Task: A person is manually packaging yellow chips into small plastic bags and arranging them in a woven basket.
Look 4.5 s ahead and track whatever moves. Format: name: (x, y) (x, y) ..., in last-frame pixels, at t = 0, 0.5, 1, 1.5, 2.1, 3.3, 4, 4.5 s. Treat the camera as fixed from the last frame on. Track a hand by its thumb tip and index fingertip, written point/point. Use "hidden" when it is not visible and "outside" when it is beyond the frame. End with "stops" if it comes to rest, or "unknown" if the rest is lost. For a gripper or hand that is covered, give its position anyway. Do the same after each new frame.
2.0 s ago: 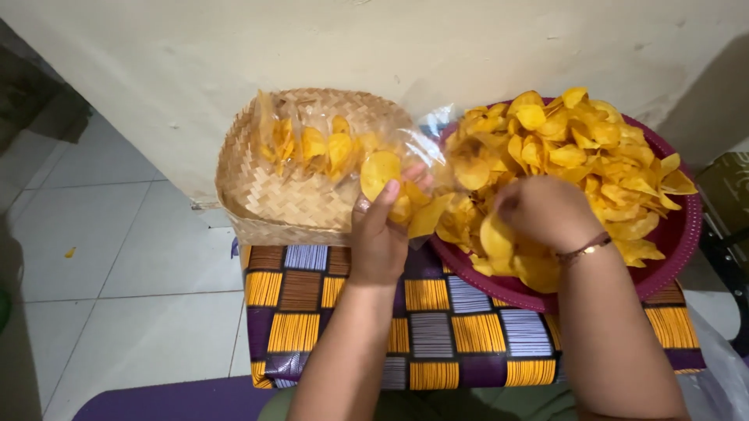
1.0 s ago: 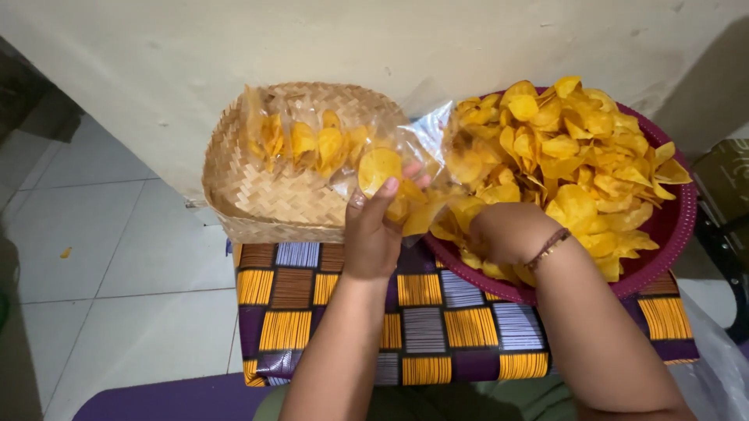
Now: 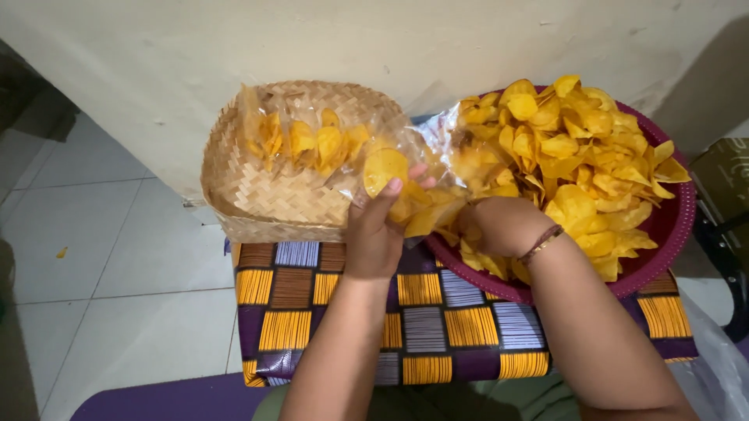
clear plastic bag of yellow chips: (412, 175) (413, 176) (415, 174) (427, 175) (432, 175) (454, 202) (416, 175) (422, 175)
left hand: (398, 184)/(401, 163) (399, 185)/(404, 166) (401, 187)/(405, 166) (410, 183)/(421, 174) (411, 184)/(422, 175) (454, 202)/(458, 199) (399, 177)/(391, 159) (404, 175)/(396, 157)
right hand: (480, 250)/(464, 234) (460, 259)/(458, 244) (488, 237)/(475, 226) (509, 168)/(514, 144) (512, 169)/(499, 170) (481, 192)/(484, 177) (472, 238)/(465, 238) (460, 231)/(444, 203)

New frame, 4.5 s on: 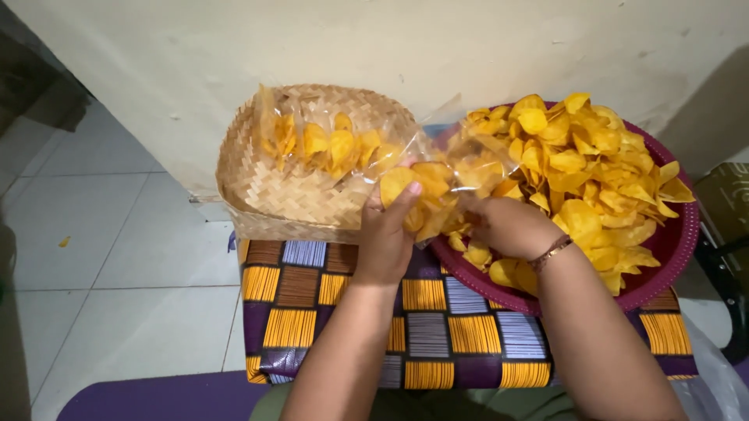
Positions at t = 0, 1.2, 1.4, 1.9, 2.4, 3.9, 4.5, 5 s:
clear plastic bag of yellow chips: (438, 184) (441, 184) (444, 184) (444, 186) (445, 186) (451, 184) (474, 213) (471, 214)
yellow chip: hidden hidden hidden hidden hidden (549, 138) (483, 181) (466, 184)
left hand: (421, 183)/(413, 164) (425, 185)/(418, 170) (427, 185)/(419, 169) (430, 183)/(421, 169) (429, 185)/(422, 173) (431, 186)/(425, 169) (470, 210)/(470, 191) (475, 220)/(461, 195)
right hand: (469, 241)/(454, 213) (470, 244)/(460, 235) (469, 250)/(457, 236) (474, 246)/(459, 238) (470, 259)/(456, 248) (558, 146)/(566, 138) (503, 192)/(503, 180) (490, 207)/(486, 189)

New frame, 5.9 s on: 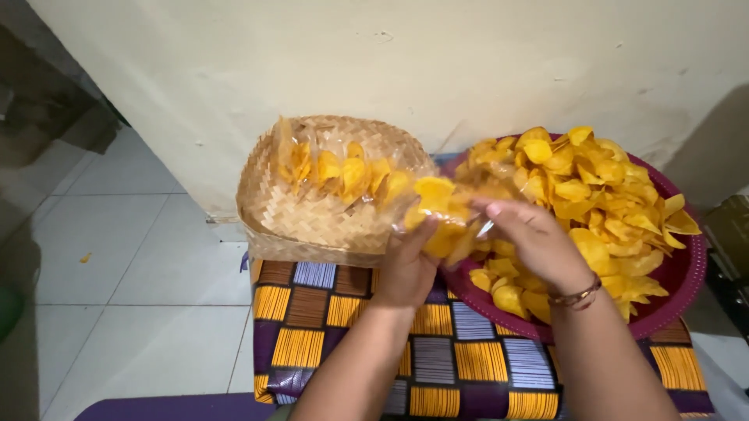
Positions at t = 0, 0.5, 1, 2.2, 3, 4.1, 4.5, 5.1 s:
clear plastic bag of yellow chips: (452, 214) (483, 244) (486, 206) (432, 204) (436, 199) (458, 212) (467, 215) (470, 218)
yellow chip: hidden hidden hidden hidden hidden (504, 180) (516, 170) (504, 182)
left hand: (433, 217)/(445, 213) (453, 217)/(468, 201) (470, 241)/(473, 231) (423, 221)/(401, 204) (443, 210)/(408, 194) (461, 223)/(440, 204) (460, 229)/(441, 206) (463, 229)/(445, 201)
right hand: (491, 209)/(470, 201) (509, 210)/(489, 209) (552, 176)/(534, 169) (509, 284)/(500, 282) (518, 240)/(512, 241) (532, 190)/(525, 172) (541, 186)/(534, 165) (531, 193)/(522, 174)

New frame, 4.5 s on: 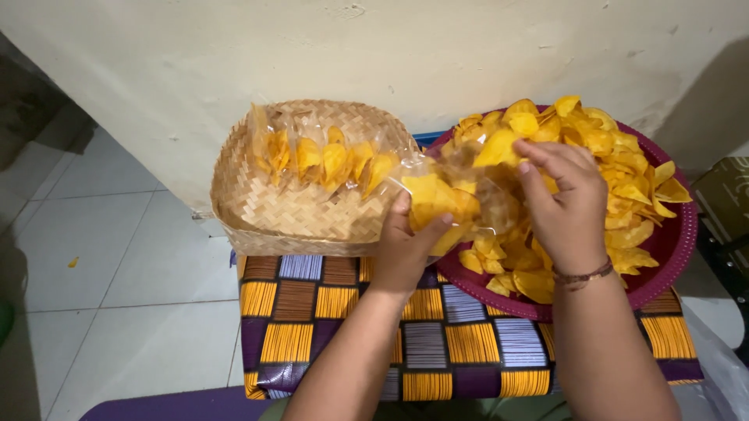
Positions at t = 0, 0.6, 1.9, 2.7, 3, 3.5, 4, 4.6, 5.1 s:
clear plastic bag of yellow chips: (449, 199) (453, 202) (467, 222) (435, 194) (436, 197) (467, 219) (467, 228) (467, 245) (463, 253)
yellow chip: (497, 149) (486, 162) (486, 179) (420, 177) (418, 179) hidden hidden hidden hidden
left hand: (443, 214)/(423, 190) (445, 214)/(427, 185) (459, 235)/(459, 190) (422, 203)/(425, 182) (423, 209)/(420, 187) (447, 213)/(446, 184) (419, 198)/(440, 187) (406, 207)/(413, 211) (388, 208)/(396, 226)
right hand: (524, 164)/(516, 143) (515, 171)/(504, 152) (510, 183)/(506, 180) (483, 209)/(474, 177) (479, 193)/(455, 185) (492, 192)/(473, 188) (503, 187)/(484, 181) (510, 208)/(496, 194) (515, 211)/(508, 225)

